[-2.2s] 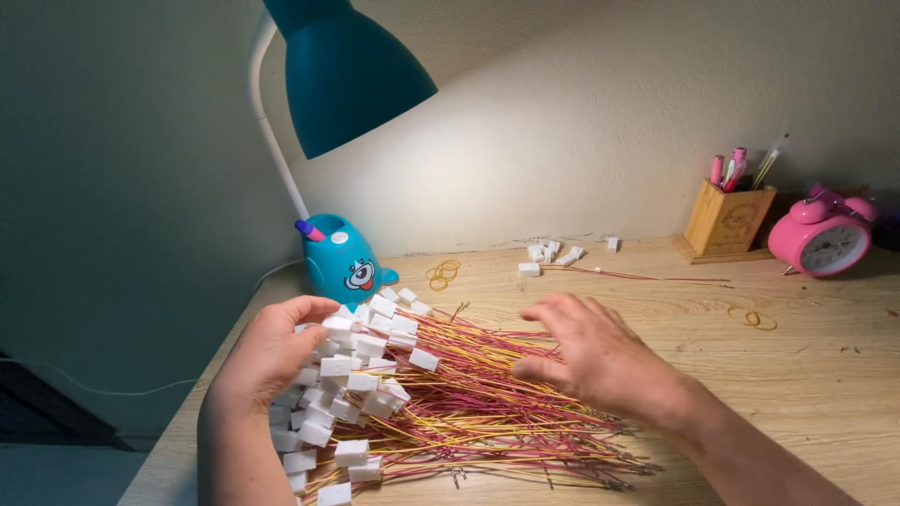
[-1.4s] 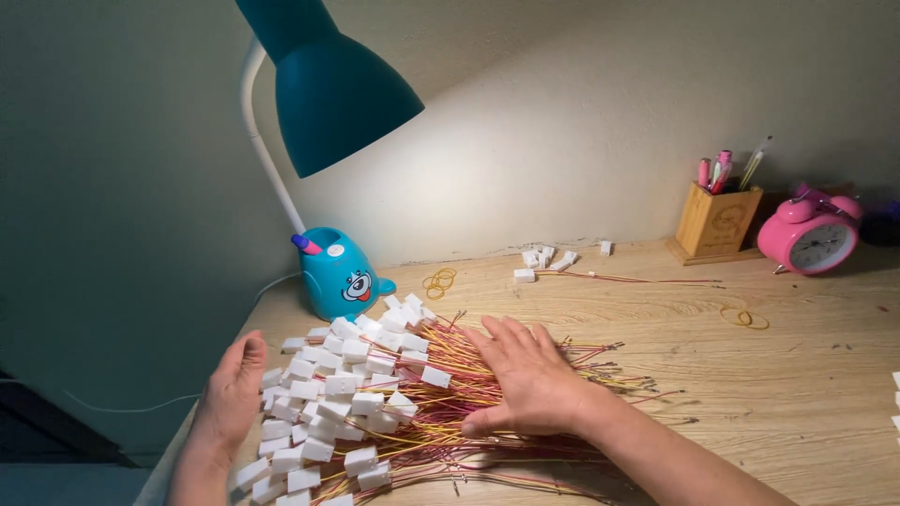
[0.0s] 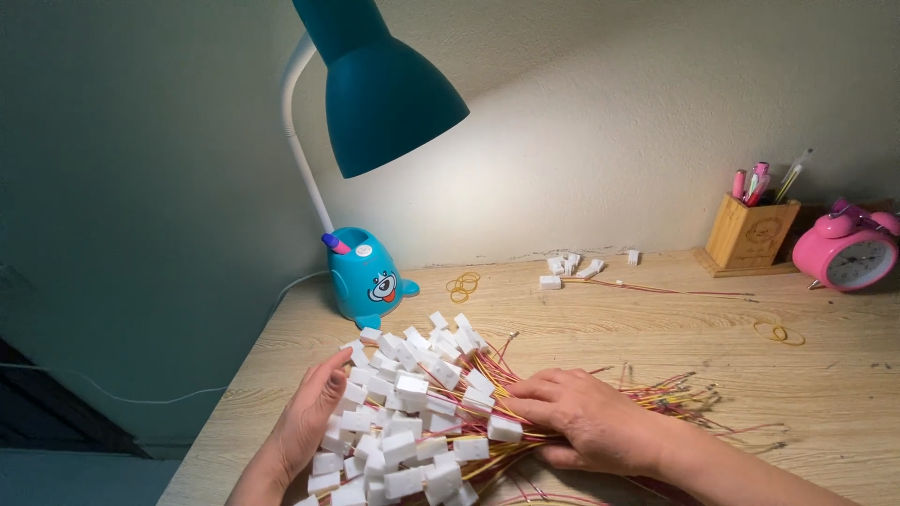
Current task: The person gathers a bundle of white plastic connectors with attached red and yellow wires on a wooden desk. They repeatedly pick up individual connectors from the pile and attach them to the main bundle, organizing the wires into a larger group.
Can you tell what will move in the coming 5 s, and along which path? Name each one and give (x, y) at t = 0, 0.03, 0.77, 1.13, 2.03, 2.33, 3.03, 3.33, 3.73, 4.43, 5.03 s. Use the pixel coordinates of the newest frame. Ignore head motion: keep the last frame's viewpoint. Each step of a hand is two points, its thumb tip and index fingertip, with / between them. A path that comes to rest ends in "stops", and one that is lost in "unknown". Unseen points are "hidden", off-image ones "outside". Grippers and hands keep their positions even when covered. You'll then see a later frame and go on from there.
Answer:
pile of white connectors with red and yellow wires: (457, 419) (460, 423) (507, 433) (594, 441) (623, 429) (624, 409) stops
small bundle of wired white connectors: hidden hidden hidden hidden hidden hidden outside outside (634, 468) (596, 464) (620, 439)
left hand: (338, 369)/(352, 350) (341, 376)/(355, 353) (388, 342)/(402, 336) (475, 318)/(487, 316) (505, 449)/(469, 381) (521, 411)/(488, 358) (532, 484)/(550, 459) (556, 423)/(558, 396) (656, 461)/(647, 430) (599, 437)/(592, 415) (628, 422)/(610, 396)
right hand: (543, 454)/(502, 407) (547, 459)/(507, 410) (553, 399)/(536, 375) (646, 394)/(629, 378) outside/(736, 407) (744, 460)/(725, 378) outside outside outside (651, 389)/(673, 394) (649, 397)/(632, 389)

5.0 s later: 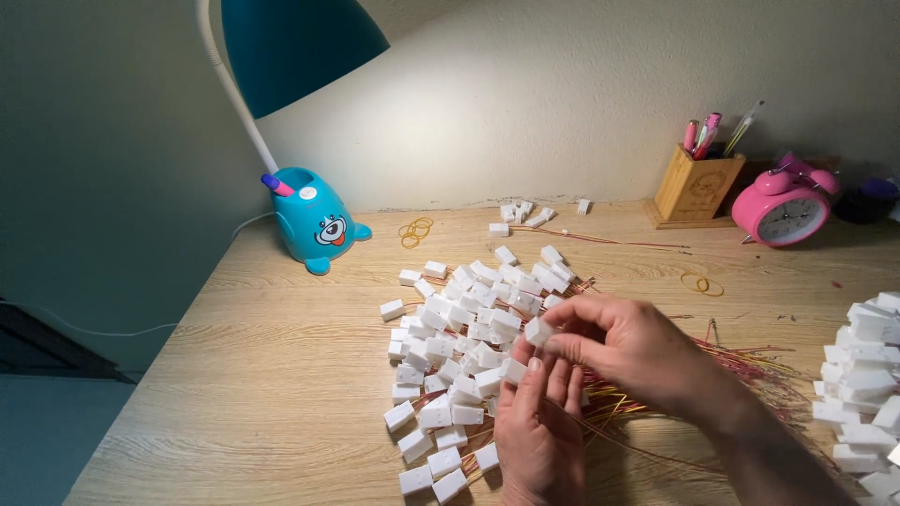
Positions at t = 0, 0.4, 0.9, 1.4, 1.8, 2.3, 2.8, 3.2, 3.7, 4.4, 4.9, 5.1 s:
small bundle of wired white connectors: (527, 379) (510, 373) (499, 370) (512, 375) (509, 365) (520, 371) (506, 360) (506, 359) (505, 361) (500, 382) (508, 386) (508, 383)
left hand: (534, 366)/(527, 342) (521, 357)/(511, 335) (491, 350)/(483, 329) (523, 358)/(499, 339) (525, 345)/(517, 328) (546, 353)/(542, 332) (505, 345)/(513, 325) (507, 344)/(541, 340) (532, 337)/(527, 317) (503, 360)/(521, 330) (510, 361)/(534, 337) (509, 360)/(546, 347)
right hand: (550, 345)/(538, 337) (538, 351)/(514, 319) (538, 328)/(527, 340) (564, 313)/(565, 320) (555, 349)/(546, 347) (552, 373)/(547, 376) (561, 354)/(566, 366) (546, 387)/(556, 355) (550, 384)/(541, 392) (586, 414)/(582, 398) (578, 357)/(563, 347) (534, 372)/(526, 365)

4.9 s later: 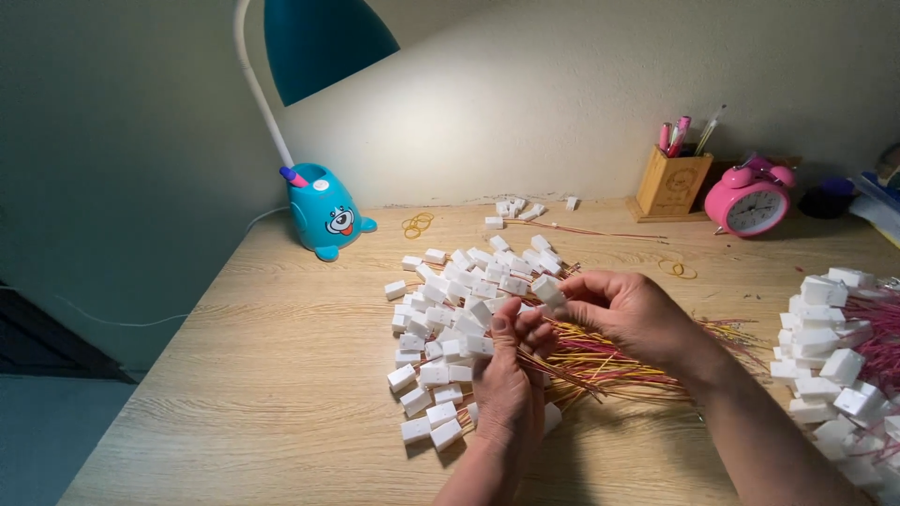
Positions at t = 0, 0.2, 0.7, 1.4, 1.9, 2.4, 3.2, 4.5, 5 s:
small bundle of wired white connectors: (495, 340) (495, 337) (491, 342) (498, 339) (509, 339) (474, 379) (477, 372) stops
left hand: (497, 316)/(519, 298) (496, 316)/(529, 307) (488, 323)/(503, 304) (511, 318)/(520, 300) (521, 324)/(533, 303) (480, 371)/(488, 353) (492, 350)/(497, 352) (486, 350)/(495, 336) (489, 349)/(505, 329)
right hand: (555, 308)/(542, 302) (518, 326)/(511, 321) (552, 306)/(547, 296) (543, 311)/(536, 316) (535, 330)/(525, 332) (535, 351)/(528, 337) (527, 342)/(525, 352) (551, 303)/(553, 310) (509, 365)/(522, 382)

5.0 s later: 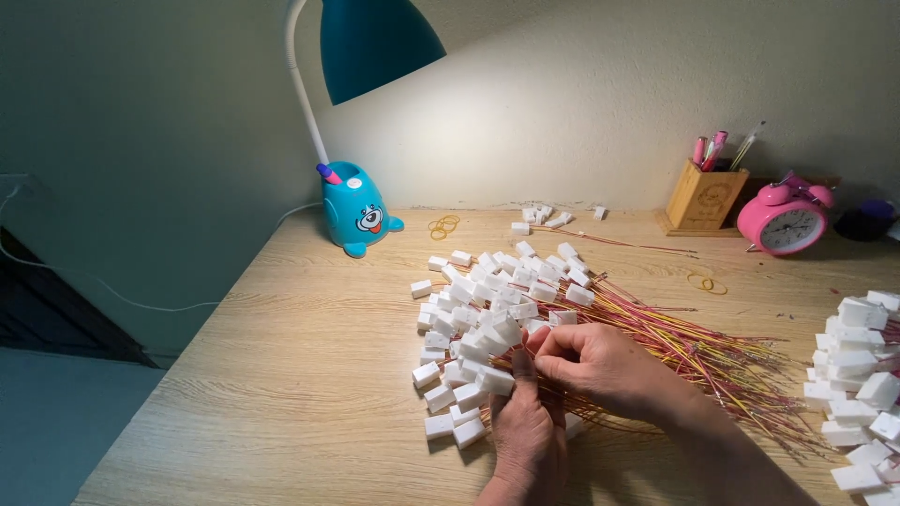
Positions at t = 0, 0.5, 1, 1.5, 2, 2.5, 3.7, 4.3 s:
left hand: (518, 348)/(533, 331) (522, 353)/(551, 370) (532, 352)/(545, 334) (533, 353)/(556, 333) (529, 352)/(531, 338) (534, 350)/(535, 330) (522, 355)/(537, 346) (528, 361)/(540, 337)
right hand: (538, 365)/(550, 383) (615, 302)/(612, 301) (613, 297)/(612, 293) (548, 365)/(541, 384) (570, 303)/(575, 310) (558, 333)/(560, 352) (545, 306)/(549, 309) (552, 346)/(552, 354)

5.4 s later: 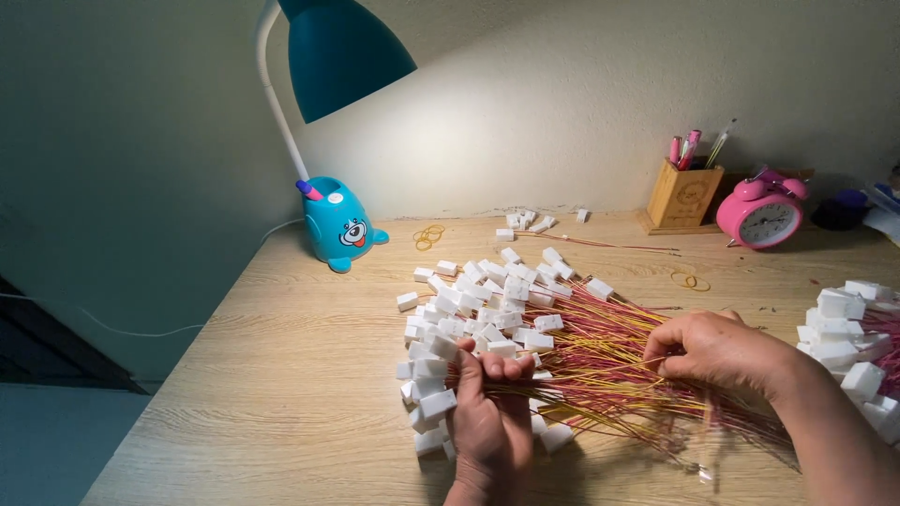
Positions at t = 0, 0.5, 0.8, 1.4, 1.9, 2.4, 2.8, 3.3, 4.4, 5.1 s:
small bundle of wired white connectors: (457, 382) (485, 389) (485, 381) (493, 379) (494, 377) (501, 375) (499, 378) (500, 375) (499, 379) (491, 379)
white connector with wires: hidden hidden hidden (592, 290) (592, 290) (592, 290) (598, 281) (603, 272) (582, 240) (522, 346)
left hand: (459, 353)/(471, 343) (497, 369)/(503, 359) (492, 362)/(502, 351) (505, 364)/(514, 342) (511, 360)/(515, 340) (530, 363)/(546, 338) (501, 363)/(532, 396) (512, 362)/(528, 351) stops
right hand: (665, 368)/(652, 367) (557, 307)/(563, 295) (562, 287)/(563, 290) (545, 371)/(537, 345) (537, 373)/(531, 363) (524, 367)/(524, 370) (575, 299)/(576, 300) (632, 279)/(632, 290) (601, 260)/(600, 281) (540, 380)/(552, 388)

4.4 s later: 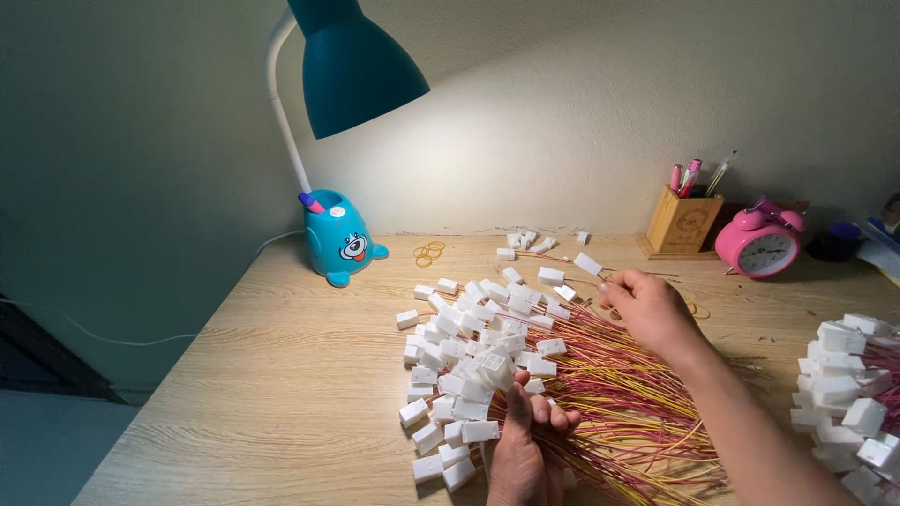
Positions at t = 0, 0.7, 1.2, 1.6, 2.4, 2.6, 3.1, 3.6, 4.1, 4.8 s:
white connector with wires: (588, 264) (528, 371) (529, 349) hidden hidden hidden hidden hidden hidden hidden
left hand: (511, 387)/(527, 372) (513, 390)/(526, 373) (519, 386)/(535, 369) (512, 388)/(515, 364) (513, 389)/(528, 371) (513, 388)/(528, 372) (512, 390)/(527, 373) (514, 389)/(529, 373) (513, 391)/(529, 376) (522, 465)/(539, 443)
right hand: (606, 285)/(604, 305) (544, 406)/(556, 413) (547, 380)/(532, 377) (520, 386)/(515, 370) (586, 294)/(587, 306) (594, 268)/(591, 282) (578, 304)/(595, 307) (600, 283)/(600, 295) (576, 296)/(584, 298) (523, 391)/(528, 387)

